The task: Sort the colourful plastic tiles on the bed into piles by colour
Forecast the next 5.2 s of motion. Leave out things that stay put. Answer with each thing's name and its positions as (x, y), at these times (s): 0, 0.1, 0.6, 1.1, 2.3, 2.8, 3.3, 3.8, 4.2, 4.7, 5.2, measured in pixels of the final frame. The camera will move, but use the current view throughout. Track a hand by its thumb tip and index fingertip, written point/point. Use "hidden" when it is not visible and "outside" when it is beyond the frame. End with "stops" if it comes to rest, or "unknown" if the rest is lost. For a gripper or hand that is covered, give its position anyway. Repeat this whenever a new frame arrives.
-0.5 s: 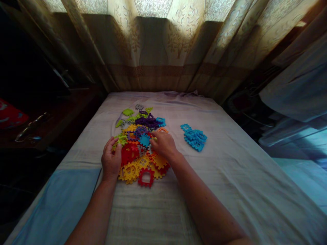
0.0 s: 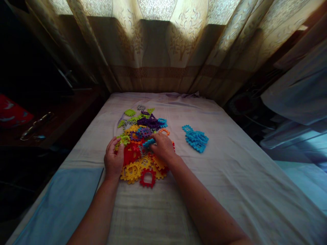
solid blue tile: (149, 143) (150, 140) (190, 131) hidden hidden hidden hidden hidden hidden hidden hidden
blue cut-out tile: (162, 122) (162, 122) (162, 122) (162, 123) (189, 129) hidden hidden hidden hidden hidden hidden
solid blue tile: hidden hidden hidden hidden (163, 124) (162, 123) (180, 125) (189, 129) stops
blue cut-out tile: hidden hidden hidden hidden (139, 134) (139, 134) (139, 134) (139, 134) (139, 134) (139, 134) (147, 135)
purple cut-out tile: (144, 133) (144, 133) (144, 133) (144, 133) (144, 133) (144, 133) (144, 133) (144, 133) (144, 133) (144, 133) (152, 141)
right hand: (151, 143)/(150, 138) (155, 140)/(153, 139) (190, 131)/(190, 127) (169, 126)/(165, 120) (193, 129)/(192, 126) (162, 127)/(162, 121) (177, 127)/(181, 121) (192, 131)/(194, 126) (190, 129)/(190, 124) (143, 137)/(140, 130) (151, 133)/(153, 130)

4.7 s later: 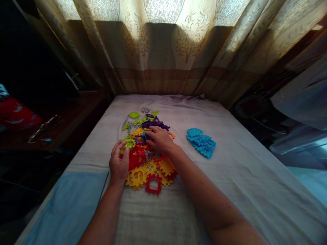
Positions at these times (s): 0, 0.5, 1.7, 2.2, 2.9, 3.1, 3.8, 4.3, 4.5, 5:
blue cut-out tile: (144, 137) (152, 138) (191, 128) hidden hidden hidden hidden hidden hidden hidden
pile of blue tiles: (201, 142) (201, 142) (198, 133) (212, 122) (219, 123) stops
purple cut-out tile: (150, 137) (158, 145) (162, 146) (162, 146) (162, 146) (162, 146) hidden hidden hidden hidden
heap of mixed-colour tiles: (151, 152) (151, 152) (151, 152) (151, 152) (151, 152) (151, 152) (150, 156) (153, 159) (151, 159) (154, 162)
solid yellow tile: (167, 167) (167, 167) (167, 167) (167, 167) (167, 167) (167, 167) (167, 167) (182, 190) (170, 174) (176, 178)
left hand: (126, 148)/(126, 143) (127, 148)/(127, 143) (127, 148)/(126, 143) (127, 148)/(125, 144) (123, 148)/(123, 144) (121, 149)/(122, 144) (123, 148)/(122, 142) (131, 150)/(130, 143) (144, 165)/(135, 148) (150, 181)/(140, 161)
right hand: (148, 141)/(146, 133) (157, 136)/(158, 133) (188, 142)/(187, 134) (202, 123)/(203, 118) (170, 118)/(169, 111) (149, 112)/(152, 107) (136, 157)/(128, 141) (173, 197)/(169, 163) (161, 178)/(163, 154) (186, 166)/(181, 161)

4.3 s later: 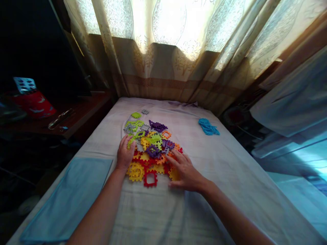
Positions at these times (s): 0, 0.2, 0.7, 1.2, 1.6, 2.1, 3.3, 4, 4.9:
heap of mixed-colour tiles: (152, 150) (151, 149) (154, 151) (157, 155) stops
solid yellow tile: (174, 174) (165, 163) (170, 168) (170, 168) (171, 167) (195, 161) (195, 162) (195, 162) hidden
yellow open-frame tile: hidden hidden hidden (134, 158) (134, 158) (132, 159) (189, 157) (197, 162) (197, 162)
yellow cut-out tile: hidden hidden hidden (136, 175) (136, 175) (136, 175) (136, 175) (133, 175) (158, 177)
left hand: (134, 142)/(133, 138) (144, 155)/(137, 142) (148, 169)/(141, 151) (126, 158)/(121, 149) (129, 160)/(126, 151) (126, 160)/(123, 150) (137, 165)/(136, 157) (137, 183)/(135, 165) (158, 186)/(156, 166)
right hand: (167, 182)/(165, 155) (157, 168)/(160, 148) (179, 157)/(175, 154) (171, 169)/(173, 158) (177, 166)/(174, 156) (200, 158)/(198, 154) (194, 156)/(191, 158) (204, 158)/(201, 155) (164, 174)/(167, 175)

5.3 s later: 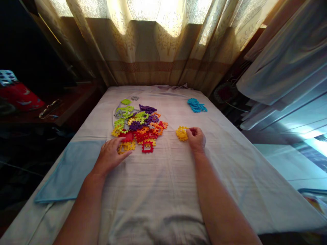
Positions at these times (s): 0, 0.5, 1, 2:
yellow open-frame tile: (124, 148) (124, 151) (143, 150) (186, 129)
left hand: (130, 150)/(125, 139) (127, 156)/(124, 144) (145, 158)/(142, 143) (130, 150)/(130, 144)
right hand: (187, 129)/(188, 130) (186, 130)/(184, 129) (152, 144)/(151, 143) (191, 129)/(191, 129)

